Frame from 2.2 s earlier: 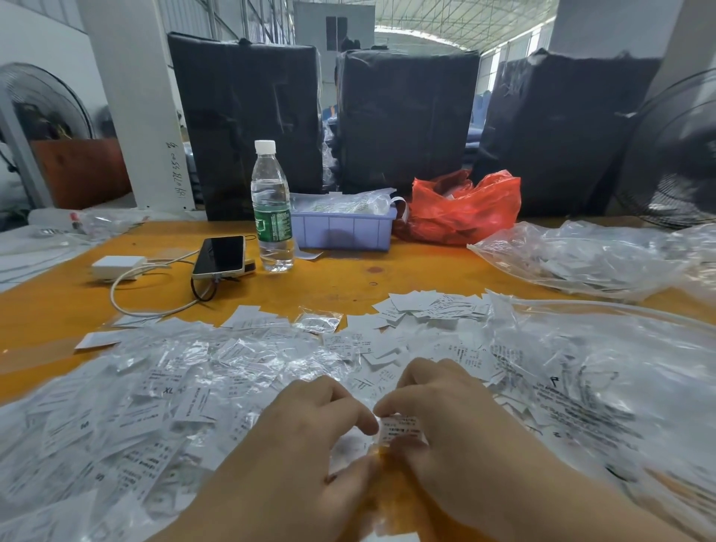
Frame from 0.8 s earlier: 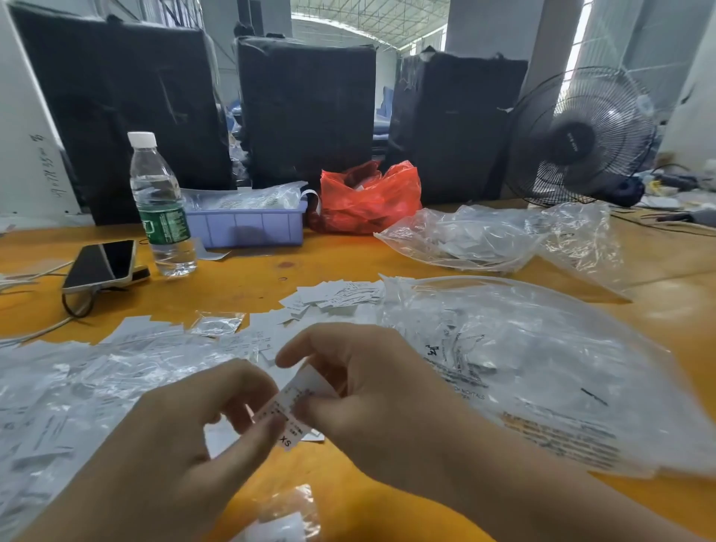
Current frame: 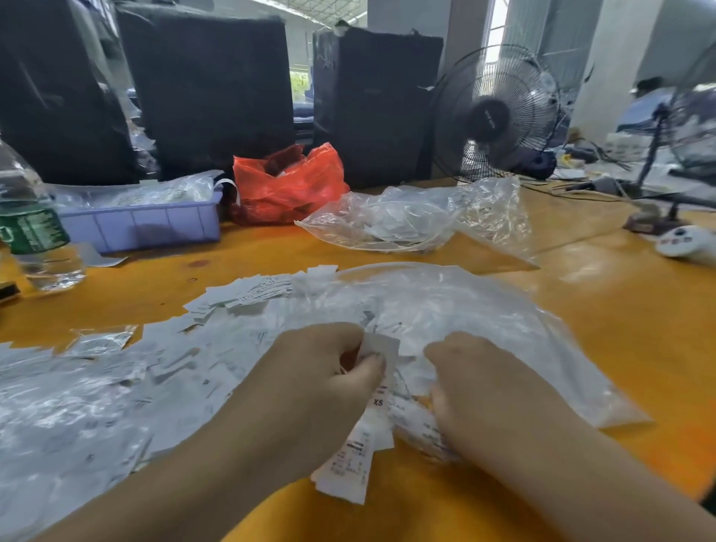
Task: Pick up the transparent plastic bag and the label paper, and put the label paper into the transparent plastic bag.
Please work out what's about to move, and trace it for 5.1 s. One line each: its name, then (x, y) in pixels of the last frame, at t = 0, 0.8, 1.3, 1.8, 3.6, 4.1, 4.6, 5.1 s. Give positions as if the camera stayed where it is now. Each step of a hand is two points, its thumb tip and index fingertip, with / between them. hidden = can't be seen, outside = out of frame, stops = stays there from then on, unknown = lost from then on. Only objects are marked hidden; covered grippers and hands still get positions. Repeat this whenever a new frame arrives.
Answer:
white XS label paper: (376, 367) (230, 365) (254, 381) (380, 345) (148, 370) outside outside outside
small transparent plastic bag: hidden hidden hidden hidden (187, 359) outside outside outside
left hand: (379, 343)/(352, 370) (247, 330)/(267, 354) (257, 359)/(221, 409) (384, 328)/(351, 368) (170, 329)/(188, 354) outside outside outside
right hand: (436, 380)/(426, 380) (338, 326)/(337, 341) (401, 350)/(380, 325) (398, 357)/(403, 380) (222, 369)/(136, 302) (30, 396)/outside outside outside

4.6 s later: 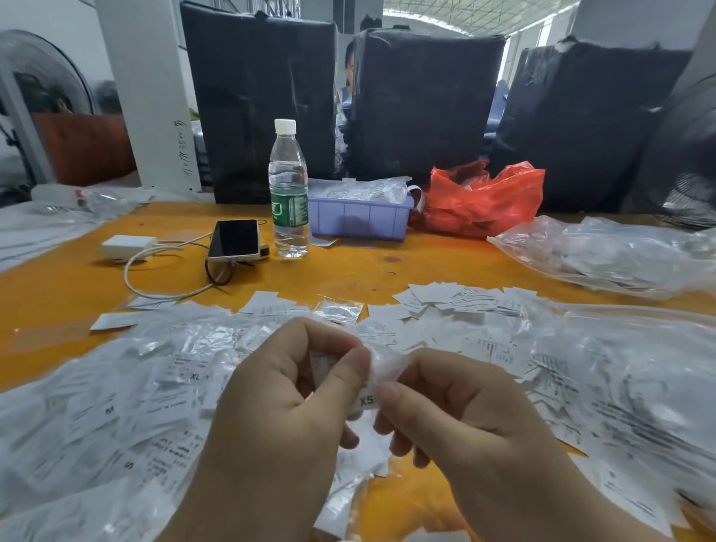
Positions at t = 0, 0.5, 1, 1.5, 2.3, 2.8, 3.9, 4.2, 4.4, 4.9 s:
white XS label paper: (345, 382) (333, 390) (341, 392) (367, 393) (413, 365) (407, 339) (425, 363) (425, 362) (438, 350) (438, 352)
small transparent plastic bag: (378, 370) (383, 408) (377, 401) (381, 381) (341, 364) (347, 384) (371, 420) (378, 423) (381, 423) (372, 429)
left hand: (374, 365)/(372, 347) (383, 374)/(387, 380) (380, 368)/(388, 387) (379, 371)/(380, 365) (324, 354)/(342, 334) (332, 381)/(363, 360) (379, 379)/(386, 399) (388, 383)/(391, 406) (393, 390)/(392, 409) (406, 408)/(387, 418)
right hand: (380, 397)/(371, 412) (372, 407)/(364, 419) (374, 414)/(373, 435) (386, 416)/(383, 424) (440, 395)/(415, 366) (392, 356)/(399, 370) (415, 403)/(387, 403) (412, 402)/(391, 406) (422, 400)/(405, 392) (425, 384)/(405, 391)

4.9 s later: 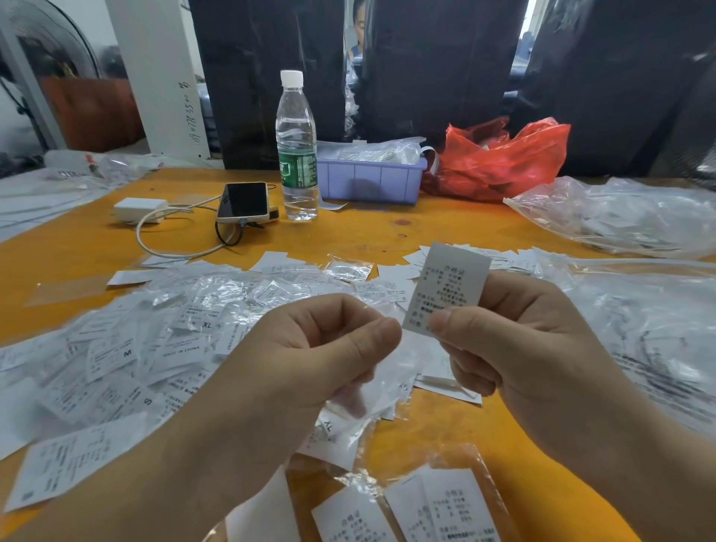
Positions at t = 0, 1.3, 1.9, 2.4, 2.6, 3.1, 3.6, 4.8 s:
white XS label paper: (446, 291) (426, 310) (405, 325) (423, 294) (422, 296) (427, 294) (403, 319) (420, 300)
small transparent plastic bag: (378, 364) (381, 374) (381, 380) (363, 358) (362, 357) (359, 356) (352, 351) (359, 349)
left hand: (412, 343)/(393, 356) (423, 354)/(402, 370) (416, 368)/(413, 365) (383, 331)/(393, 340) (383, 327)/(393, 334) (381, 326)/(391, 335) (375, 324)/(384, 325) (384, 334)/(383, 331)
right hand: (433, 325)/(412, 328) (405, 361)/(400, 356) (409, 327)/(415, 345) (427, 319)/(406, 307) (423, 323)/(402, 310) (429, 315)/(407, 307) (401, 336)/(390, 336) (421, 329)/(393, 312)

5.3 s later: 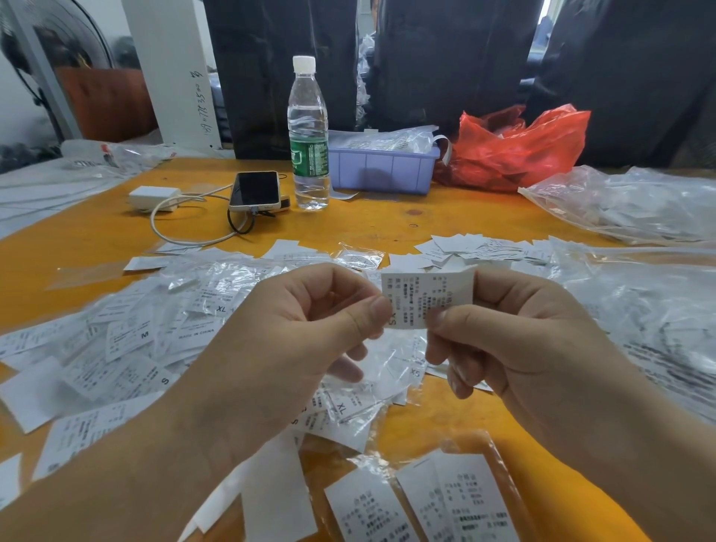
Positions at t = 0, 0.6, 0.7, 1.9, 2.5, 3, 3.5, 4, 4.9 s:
white XS label paper: (427, 298) (417, 324) (419, 327) (434, 305) (432, 312) (434, 302) (442, 295) (438, 296) (446, 285)
left hand: (396, 312)/(397, 310) (401, 306)/(389, 311) (404, 309)/(390, 316) (427, 385)/(421, 329) (417, 359)/(411, 308) (425, 359)/(412, 291) (409, 349)/(411, 302) (431, 363)/(418, 306) (414, 354)/(409, 295)
right hand: (429, 330)/(403, 316) (412, 351)/(400, 357) (415, 355)/(406, 360) (431, 315)/(412, 328) (426, 321)/(420, 342) (431, 310)/(417, 328) (436, 297)/(436, 320) (428, 304)/(426, 312) (435, 301)/(432, 300)

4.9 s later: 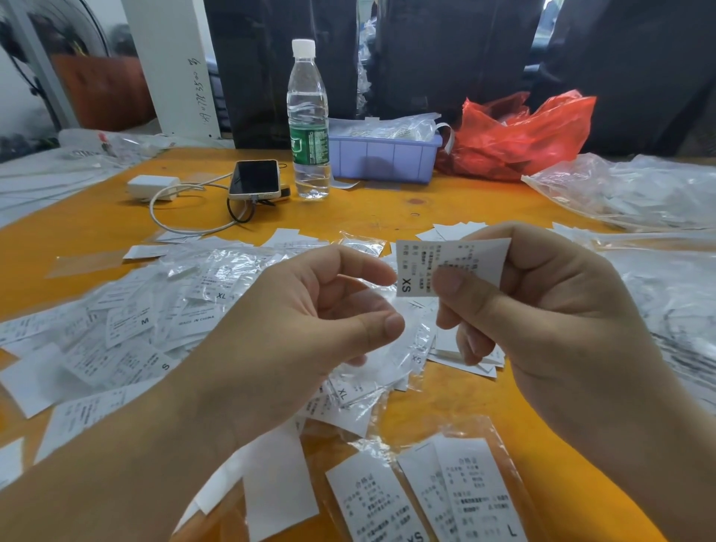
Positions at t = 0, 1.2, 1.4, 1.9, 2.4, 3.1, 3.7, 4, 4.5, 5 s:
white XS label paper: (450, 267) (447, 273) (448, 273) (447, 274) (445, 280) (433, 302) (416, 316) (400, 300) (373, 323) (361, 318)
small transparent plastic bag: (380, 313) (390, 325) (389, 326) (386, 320) (381, 311) (364, 306) (367, 329) (372, 317) (379, 319) (374, 312)
left hand: (416, 338)/(411, 279) (425, 372)/(429, 283) (434, 381)/(429, 278) (423, 363)/(428, 277) (407, 341)/(419, 261) (396, 323)/(393, 254) (427, 356)/(417, 271) (417, 344)/(408, 266) (417, 348)/(415, 268) (413, 347)/(403, 266)
right hand: (438, 284)/(435, 282) (435, 280)/(434, 284) (433, 277)/(434, 283) (435, 277)/(435, 281) (435, 292)/(434, 300) (421, 317)/(410, 317) (409, 316)/(398, 333) (433, 286)/(427, 303) (418, 314)/(413, 329) (403, 322)/(396, 348)

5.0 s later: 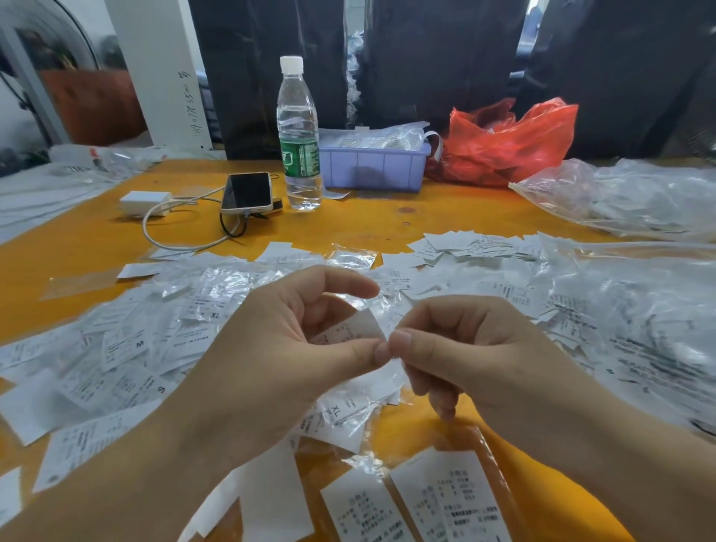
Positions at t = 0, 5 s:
white XS label paper: (350, 339) (352, 305)
small transparent plastic bag: (362, 332) (355, 305)
left hand: (400, 366)/(390, 286) (352, 320)/(399, 269)
right hand: (391, 341)/(385, 365) (386, 361)/(365, 340)

